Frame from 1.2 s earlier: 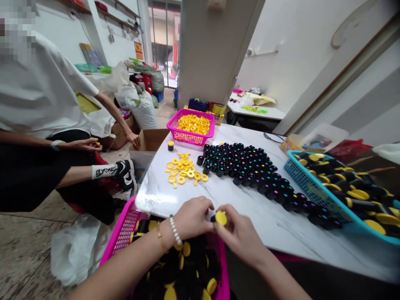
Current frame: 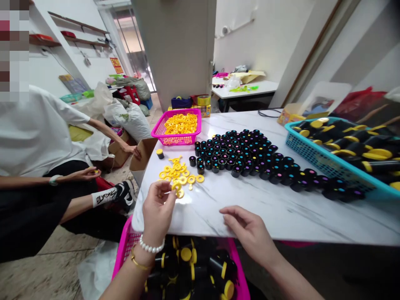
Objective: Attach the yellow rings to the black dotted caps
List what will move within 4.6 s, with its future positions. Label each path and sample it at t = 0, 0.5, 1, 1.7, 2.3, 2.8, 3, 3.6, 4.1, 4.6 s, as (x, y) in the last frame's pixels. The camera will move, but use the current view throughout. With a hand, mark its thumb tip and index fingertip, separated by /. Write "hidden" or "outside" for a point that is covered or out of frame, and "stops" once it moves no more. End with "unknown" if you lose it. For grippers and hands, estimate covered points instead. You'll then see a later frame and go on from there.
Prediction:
yellow ring with tab: (177, 189) (253, 196) (245, 203) (229, 198) (231, 200) (231, 199) (231, 202) (228, 235) hidden hidden
black dotted cap: hidden (227, 175) (229, 196) (225, 200) (226, 201) (226, 202) (227, 204) (222, 234) hidden hidden
yellow ring with tab: (200, 178) (200, 178) (200, 178) (200, 178) (200, 178) (200, 178) (200, 178) (200, 178) (205, 182) (209, 186)
left hand: (178, 191)/(174, 186) (239, 179)/(230, 171) (231, 199)/(228, 193) (232, 205)/(226, 200) (232, 193)/(228, 201) (237, 207)/(232, 200) (236, 211)/(233, 203) (215, 219)/(214, 212) (201, 172)/(197, 167) (200, 210)/(200, 195)
right hand: (224, 215)/(220, 212) (256, 197)/(256, 200) (248, 200)/(246, 201) (228, 192)/(231, 194) (230, 193)/(234, 195) (240, 194)/(238, 197) (232, 196)/(231, 195) (225, 242)/(223, 229) (210, 230)/(208, 229) (209, 189)/(208, 185)

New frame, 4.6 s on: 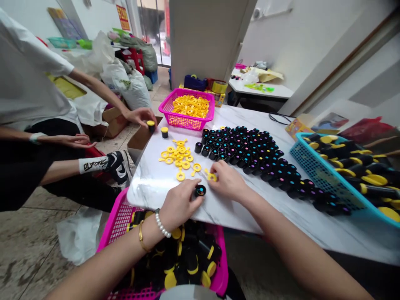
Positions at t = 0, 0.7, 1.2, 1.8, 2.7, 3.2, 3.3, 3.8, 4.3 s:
yellow ring with tab: (211, 176) (221, 197) (217, 195) (218, 197) (218, 196) (216, 196) (216, 196) (217, 200) (229, 201)
black dotted cap: (200, 191) (214, 197) (212, 198) (216, 199) (216, 199) (211, 199) (211, 199) (211, 203) (221, 204)
left hand: (201, 197)/(203, 183) (219, 202)/(219, 196) (218, 204)/(215, 200) (220, 192)/(217, 200) (218, 188)/(218, 196) (219, 202)/(219, 196) (218, 203)/(220, 197) (217, 210)/(213, 204) (184, 189)/(184, 182)
right hand: (212, 178)/(211, 175) (220, 194)/(222, 194) (216, 187)/(223, 191) (219, 189)/(223, 192) (219, 197)/(222, 192) (227, 187)/(222, 192) (222, 189)/(221, 193) (214, 210)/(214, 197) (224, 207)/(225, 197)

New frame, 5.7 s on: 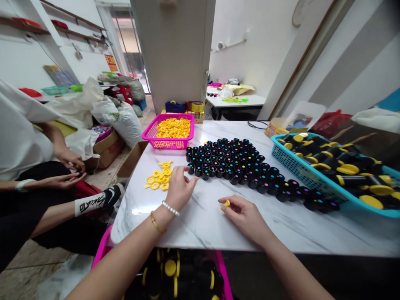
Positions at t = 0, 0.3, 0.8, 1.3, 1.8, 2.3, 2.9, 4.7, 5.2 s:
yellow ring with tab: (226, 203) (228, 207) (208, 211) (210, 207) (210, 212) (209, 215) (209, 220) hidden hidden
black dotted cap: (190, 169) (189, 170) (203, 213) (205, 213) (206, 212) (207, 220) (204, 220) hidden hidden
bunch of black dotted caps: hidden hidden hidden hidden hidden hidden hidden (330, 203) (320, 202)
left hand: (196, 178)/(192, 172) (193, 175)/(191, 169) (209, 216)/(209, 211) (209, 206)/(209, 212) (213, 218)/(210, 211) (214, 221)/(211, 215) (215, 231)/(215, 222) (238, 272)/(243, 255) (269, 224)/(266, 222)
right hand: (223, 204)/(220, 202) (227, 203)/(221, 200) (207, 202)/(203, 203) (206, 203)/(208, 203) (206, 205)/(210, 208) (204, 213)/(208, 209) (203, 221)/(211, 216) (340, 208)/(347, 207) (325, 201)/(334, 197)

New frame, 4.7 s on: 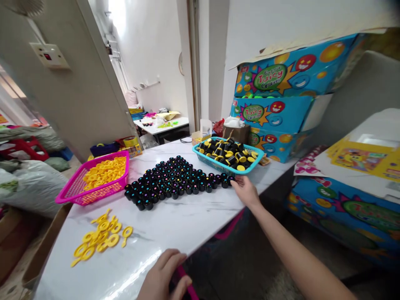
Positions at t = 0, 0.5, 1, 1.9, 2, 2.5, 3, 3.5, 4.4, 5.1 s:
bunch of black dotted caps: (229, 179) (225, 181) (225, 183) (202, 204) (194, 207) (171, 214) stops
bunch of black dotted caps: hidden hidden hidden hidden hidden (209, 184) (209, 183) (208, 183) (215, 188) (182, 208)
left hand: (186, 278)/(187, 259) (199, 217)/(199, 217) (198, 219)/(199, 218) (201, 210)/(202, 204) (192, 214)/(194, 211) (166, 225)/(167, 211) (175, 226)/(162, 205) (173, 226)/(160, 205) (172, 224)/(162, 207) (170, 225)/(164, 208)
right hand: (232, 180)/(236, 177) (225, 179)/(230, 175) (224, 178)/(225, 173) (199, 202)/(203, 194) (189, 207)/(195, 196) (163, 223)/(171, 198) (204, 187)/(207, 167) (204, 189)/(206, 176) (210, 190)/(211, 184) (173, 211)/(178, 197)

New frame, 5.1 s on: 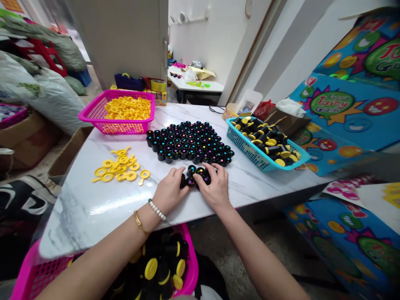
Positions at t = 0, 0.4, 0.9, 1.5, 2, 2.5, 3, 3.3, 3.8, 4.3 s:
pair of black dotted caps: hidden hidden hidden hidden hidden (224, 161) (221, 166) (219, 175) (215, 172) (215, 172)
black dotted cap: hidden hidden hidden hidden hidden (188, 179) (188, 178) (188, 179) (186, 188) (137, 224)
left hand: (188, 185)/(186, 168) (191, 187)/(190, 170) (192, 181)/(189, 169) (189, 188)/(186, 168) (189, 185)/(188, 173) (189, 188)/(187, 174) (189, 187)/(187, 175) (189, 188)/(187, 175) (186, 194)/(182, 188) (136, 234)/(138, 220)
right hand: (196, 174)/(203, 163) (197, 175)/(207, 163) (200, 172)/(208, 162) (199, 186)/(219, 162) (196, 188)/(213, 168) (234, 168)/(235, 164) (220, 171)/(222, 164) (217, 178)/(224, 164) (222, 189)/(224, 178) (145, 190)/(142, 175)

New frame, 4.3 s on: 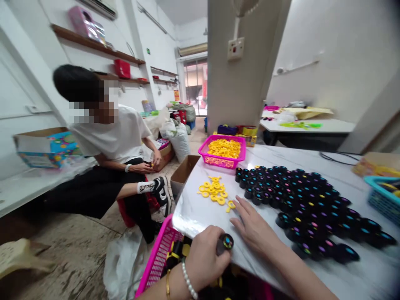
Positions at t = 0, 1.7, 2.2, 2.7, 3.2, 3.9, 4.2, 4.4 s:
black dotted cap: (226, 242) hidden hidden (232, 232) (234, 231) (234, 229) (232, 230) (235, 232)
yellow ring with tab: (231, 204) hidden hidden (241, 217) (234, 229) (236, 230) (235, 229) (238, 231)

